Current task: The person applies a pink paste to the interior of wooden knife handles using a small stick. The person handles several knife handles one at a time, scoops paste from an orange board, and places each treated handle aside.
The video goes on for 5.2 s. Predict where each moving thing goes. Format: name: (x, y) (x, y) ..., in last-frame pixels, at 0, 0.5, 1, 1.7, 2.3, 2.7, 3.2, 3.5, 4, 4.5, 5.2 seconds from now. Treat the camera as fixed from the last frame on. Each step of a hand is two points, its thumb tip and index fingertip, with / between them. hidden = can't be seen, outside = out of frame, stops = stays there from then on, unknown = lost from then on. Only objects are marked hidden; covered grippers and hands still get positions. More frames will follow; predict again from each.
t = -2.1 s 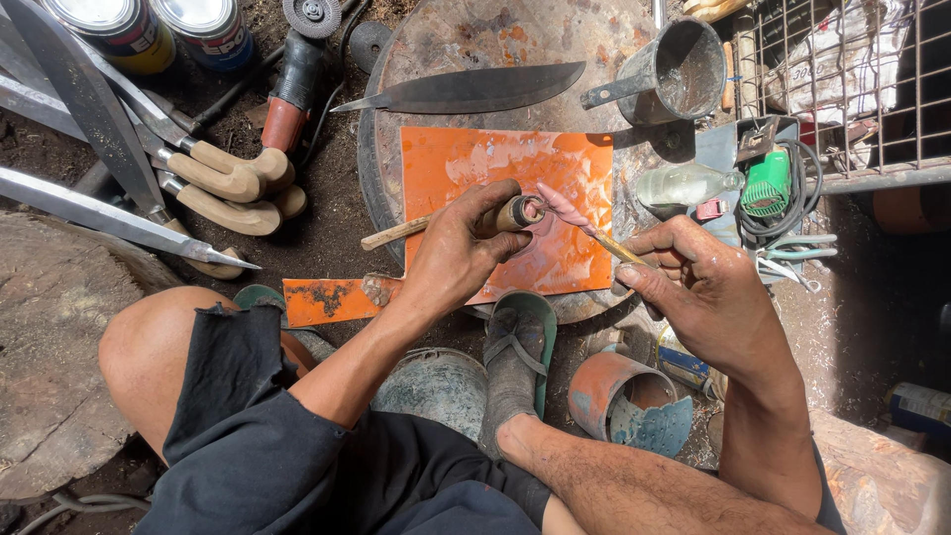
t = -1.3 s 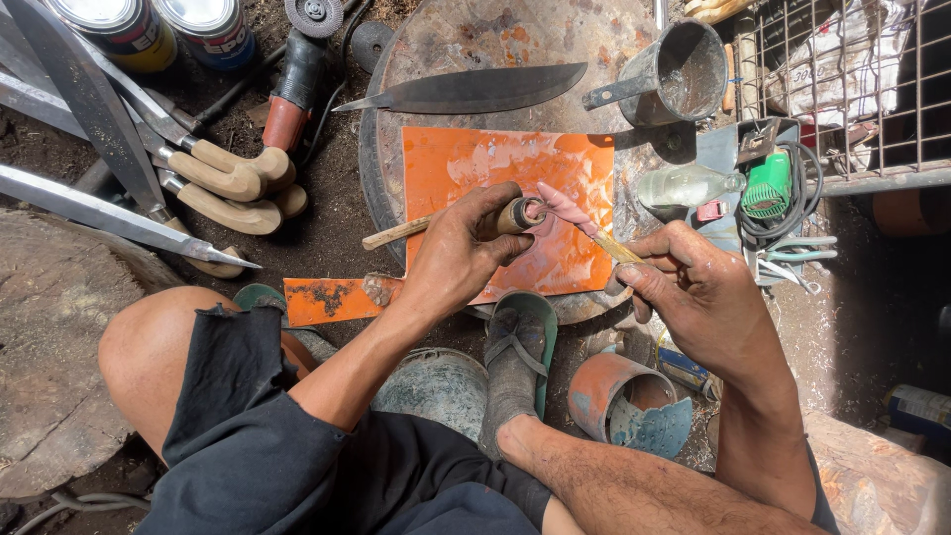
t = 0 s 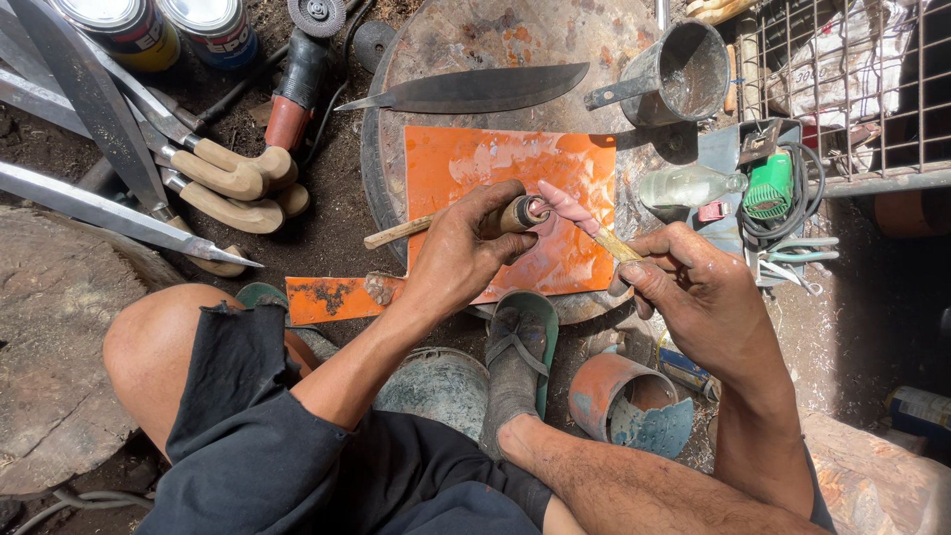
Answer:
curved wooden knife handle with metal collar: (514, 217) (514, 216) (514, 216) (512, 215) (512, 215) (511, 217) (510, 219) (507, 215) (495, 210) stops
small flat wooden applicator stick: (599, 233) (597, 232) (596, 234) (595, 238) (594, 232) (587, 233) (595, 224) (602, 202) (578, 235) (548, 253) (566, 248)
left hand: (532, 245)/(524, 194) (531, 247)/(525, 199) (531, 244)/(524, 195) (532, 243)/(524, 194) (533, 244)/(524, 197) (532, 244)/(522, 196) (529, 244)/(519, 195) (525, 243)/(511, 194) (514, 233)/(502, 184) (514, 228)/(501, 178) (510, 227)/(499, 176)
right hand: (626, 270)/(625, 257) (623, 271)/(624, 254) (617, 275)/(619, 257) (606, 287)/(621, 250) (618, 274)/(611, 249) (621, 267)/(611, 253) (610, 268)/(615, 242) (620, 242)/(618, 228) (596, 257)/(597, 246) (549, 280)/(560, 266) (581, 267)/(578, 267)

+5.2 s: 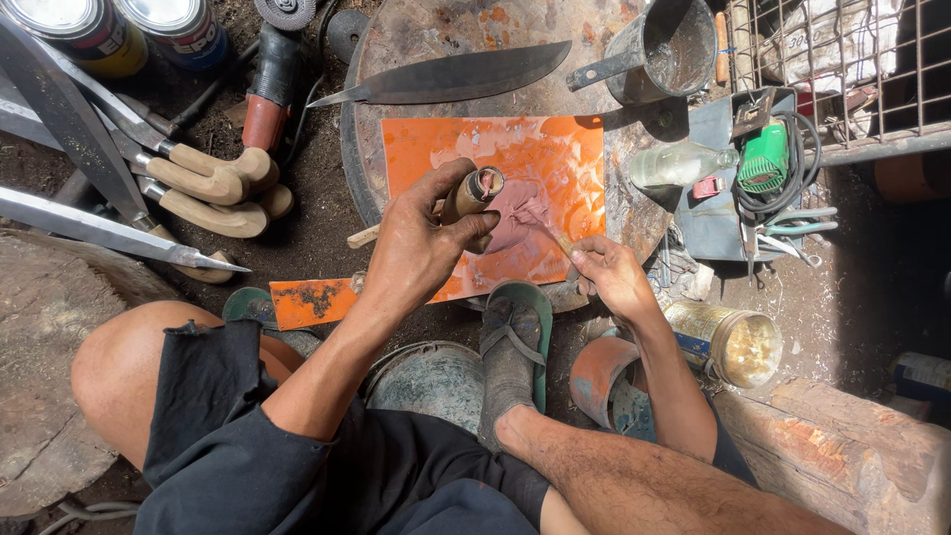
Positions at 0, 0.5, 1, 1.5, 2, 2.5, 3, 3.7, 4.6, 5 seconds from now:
curved wooden knife handle with metal collar: (471, 201) (471, 200) (474, 200) (501, 204) stops
small flat wooden applicator stick: (556, 236) (569, 240) (588, 216) (617, 222) (611, 223) (609, 223) (608, 223) (603, 223) (598, 223) (594, 224)
left hand: (492, 220)/(478, 168) (489, 220)/(478, 171) (492, 223)/(482, 173) (516, 232)/(504, 182) (522, 237)/(513, 185) (522, 237)/(514, 191) stops
right hand: (572, 254)/(569, 255) (571, 264)/(578, 249) (602, 252)/(606, 231) (640, 261)/(640, 243) (634, 264)/(631, 243) (631, 263)/(633, 245) (629, 261)/(630, 245) (627, 261)/(628, 246) (624, 259)/(625, 242) (617, 260)/(620, 238)

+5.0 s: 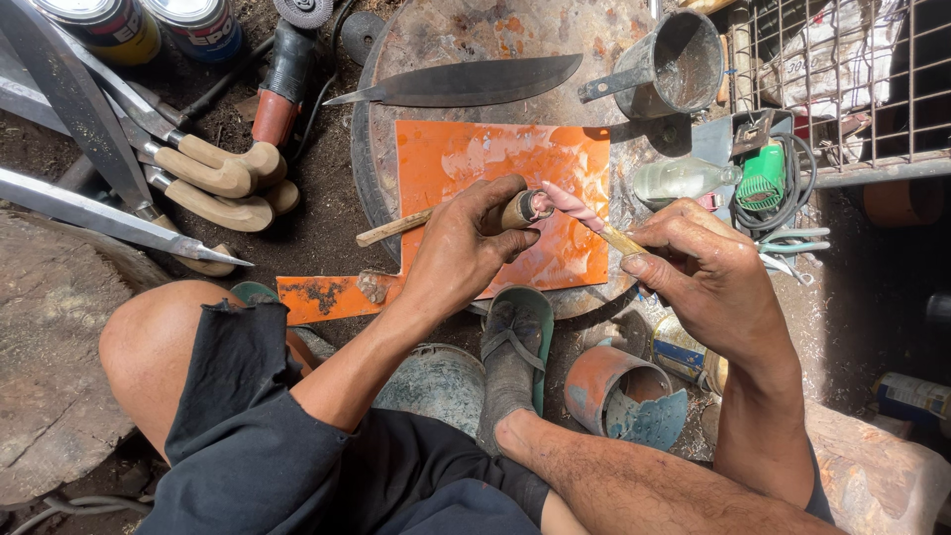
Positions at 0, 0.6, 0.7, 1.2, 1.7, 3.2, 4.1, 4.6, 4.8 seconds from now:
curved wooden knife handle with metal collar: (514, 213) (513, 213) (513, 215) (515, 221) (516, 219) (513, 220) (502, 219) (491, 213) (489, 209)
small flat wooden applicator stick: (603, 229) (599, 229) (598, 229) (590, 238) (607, 228) (595, 235) (577, 232) (555, 241) (551, 246)
left hand: (536, 243)/(527, 195) (537, 242)/(532, 192) (537, 244)/(532, 196) (541, 243)/(538, 205) (539, 244)/(535, 201) (533, 248)/(524, 198) (527, 242)/(513, 194) (515, 225)/(496, 172) (505, 210)/(476, 160)
right hand: (625, 265)/(629, 243) (621, 267)/(626, 244) (619, 268)/(625, 244) (612, 273)/(616, 250) (635, 255)/(640, 239) (621, 270)/(620, 253) (590, 263)/(595, 242) (562, 261)/(577, 253) (558, 261)/(572, 248)

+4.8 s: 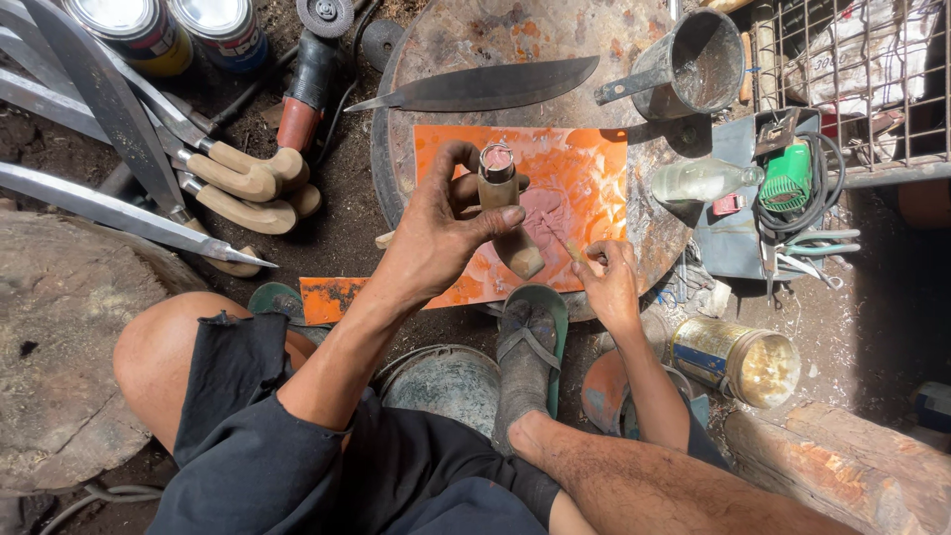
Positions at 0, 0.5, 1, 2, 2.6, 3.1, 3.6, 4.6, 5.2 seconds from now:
curved wooden knife handle with metal collar: (502, 211) (505, 191) (512, 191) (525, 201) (300, 8) (328, 177) (360, 198) stops
small flat wooden applicator stick: (569, 248) (579, 233) (602, 226) hidden (537, 248) (535, 240) (538, 239) (549, 254) (550, 254)
left hand: (518, 211)/(490, 163) (479, 172)/(505, 124) (527, 200)/(510, 129) (535, 211)/(517, 180) (337, 47)/outside (345, 190)/(334, 156) (374, 214)/(375, 174) (215, 183)/(202, 157) (238, 244)/(205, 229)
right hand: (576, 263)/(591, 251) (596, 241)/(601, 227) (597, 263)/(615, 194) (545, 312)/(599, 176) (551, 276)/(554, 226) (535, 281)/(531, 241) (535, 284)/(529, 243) (543, 290)/(536, 250) (550, 289)/(545, 255)

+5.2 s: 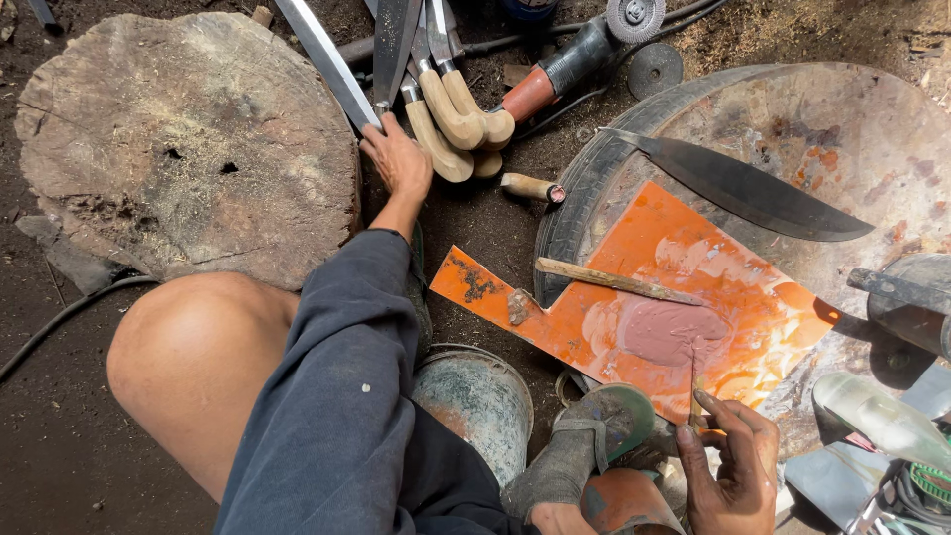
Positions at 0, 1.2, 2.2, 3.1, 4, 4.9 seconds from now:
small flat wooden applicator stick: (694, 385) (701, 375) (688, 420) outside outside (693, 429)
second curved wooden knife handle with metal collar: (486, 163) (486, 163) (453, 169) (550, 398) outside (627, 381)
left hand: (403, 149)/(385, 118) (442, 163)/(413, 120) (447, 181)/(431, 135) (455, 459)/(451, 487) (96, 143)/outside (656, 422)/(666, 350)
right hand: (682, 432)/(703, 399) (677, 430)/(691, 393) (674, 431)/(688, 395) (473, 498)/(548, 410) (579, 473)/(600, 415) (696, 460)/(712, 429)

